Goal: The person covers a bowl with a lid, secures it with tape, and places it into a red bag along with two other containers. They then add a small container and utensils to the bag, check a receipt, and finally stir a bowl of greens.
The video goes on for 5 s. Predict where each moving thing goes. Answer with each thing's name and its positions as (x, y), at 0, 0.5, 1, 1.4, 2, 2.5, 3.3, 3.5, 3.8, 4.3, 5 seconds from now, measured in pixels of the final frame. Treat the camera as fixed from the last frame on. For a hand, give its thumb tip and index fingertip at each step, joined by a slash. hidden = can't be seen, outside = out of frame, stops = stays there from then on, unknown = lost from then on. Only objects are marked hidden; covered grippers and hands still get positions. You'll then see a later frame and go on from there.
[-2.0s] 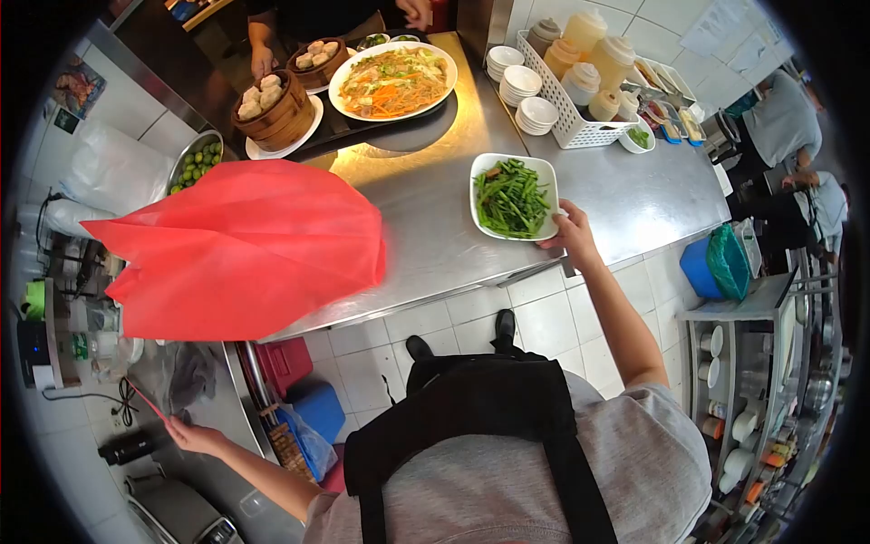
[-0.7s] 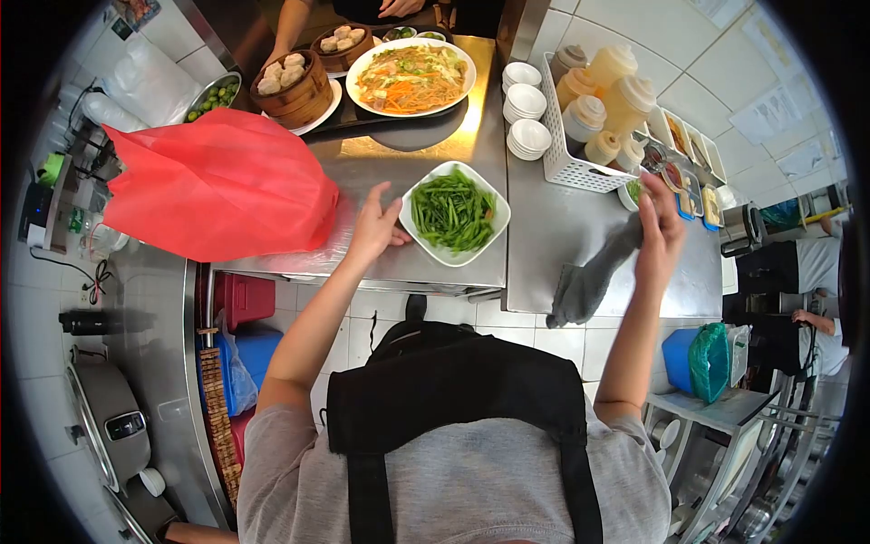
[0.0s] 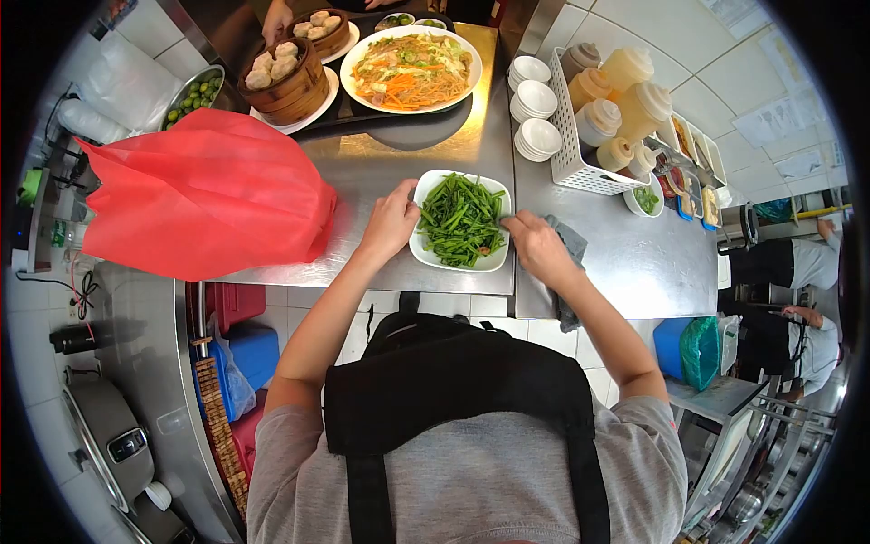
white square bowl of greens: (461, 220) (455, 231) (456, 230) (458, 228) (457, 228) (457, 233) (460, 236) (461, 231) (447, 192) (432, 155) (432, 155)
grey cleaning cloth: (565, 265) (543, 259) (549, 271) (549, 271) (551, 278) (547, 264) (543, 263) (544, 268) (543, 261) (447, 288) (148, 368)
left hand: (412, 201)/(416, 179) (429, 181)/(447, 168) (427, 182)/(445, 168) (425, 182)/(442, 168) (423, 185)/(439, 170) (402, 237)/(409, 215) (410, 243)/(425, 219) (416, 253)/(425, 225) (424, 227)/(414, 204) (431, 309)/(419, 265) (123, 393)/(108, 369)
right hand: (520, 228)/(508, 217) (496, 182)/(481, 178) (516, 217)/(502, 211) (522, 218)/(513, 211) (524, 229)/(510, 223) (553, 243)/(553, 229) (513, 185)/(499, 182) (522, 214)/(515, 199) (503, 225)/(510, 200) (445, 302)/(446, 279) unknown

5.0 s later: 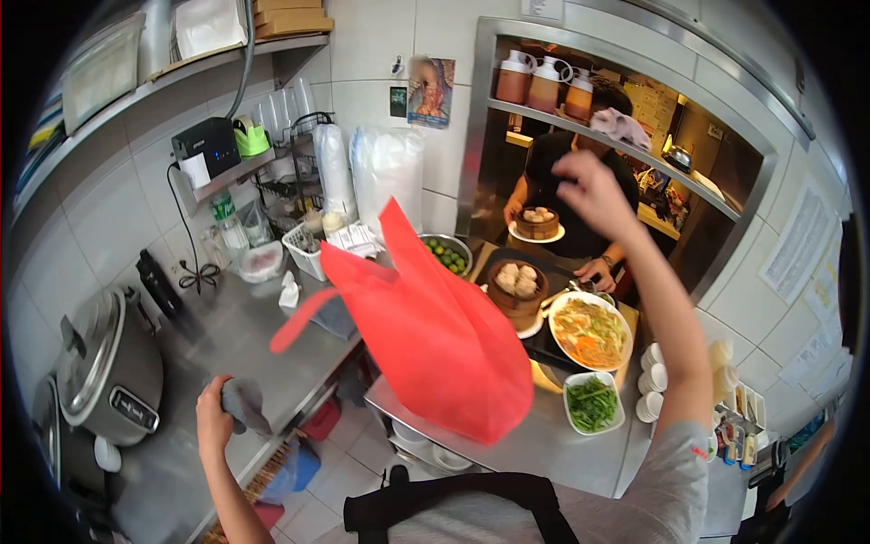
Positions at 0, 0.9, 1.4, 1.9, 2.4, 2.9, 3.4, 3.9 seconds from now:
grey cleaning cloth: (245, 405) (226, 384) stops
white paper receipt: (544, 8) hidden hidden hidden (576, 451) (583, 451) stops

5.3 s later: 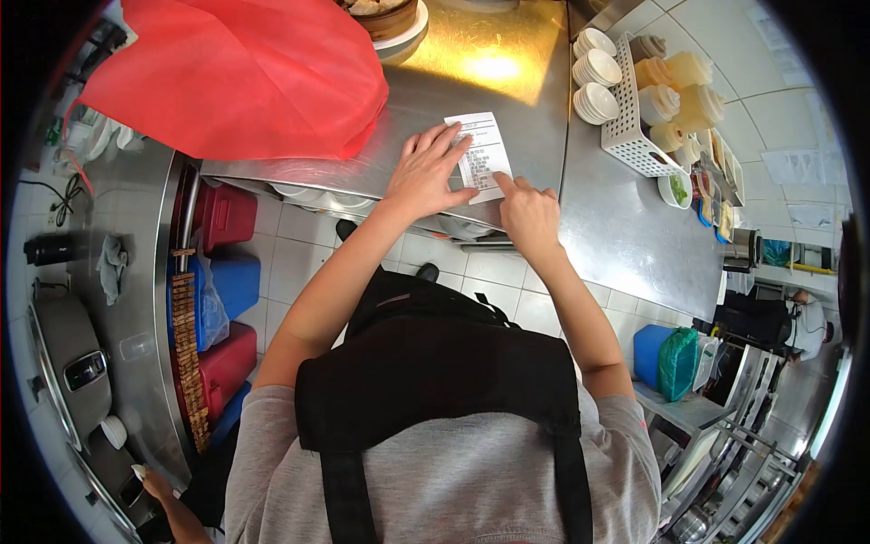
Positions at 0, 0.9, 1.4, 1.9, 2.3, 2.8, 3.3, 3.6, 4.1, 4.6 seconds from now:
white paper receipt: (480, 155) (483, 155) (482, 154) (482, 154) (480, 152) (479, 158) (443, 161) hidden (137, 26) (140, 44)
right hand: (509, 198)/(498, 178) (495, 198)/(479, 172) (489, 197)/(473, 170) (490, 195)/(473, 168) (490, 189)/(472, 162) (507, 169)/(500, 151) (447, 158)/(446, 140) (287, 91)/(285, 73) (218, 48)/outside (316, 73)/(367, 38)

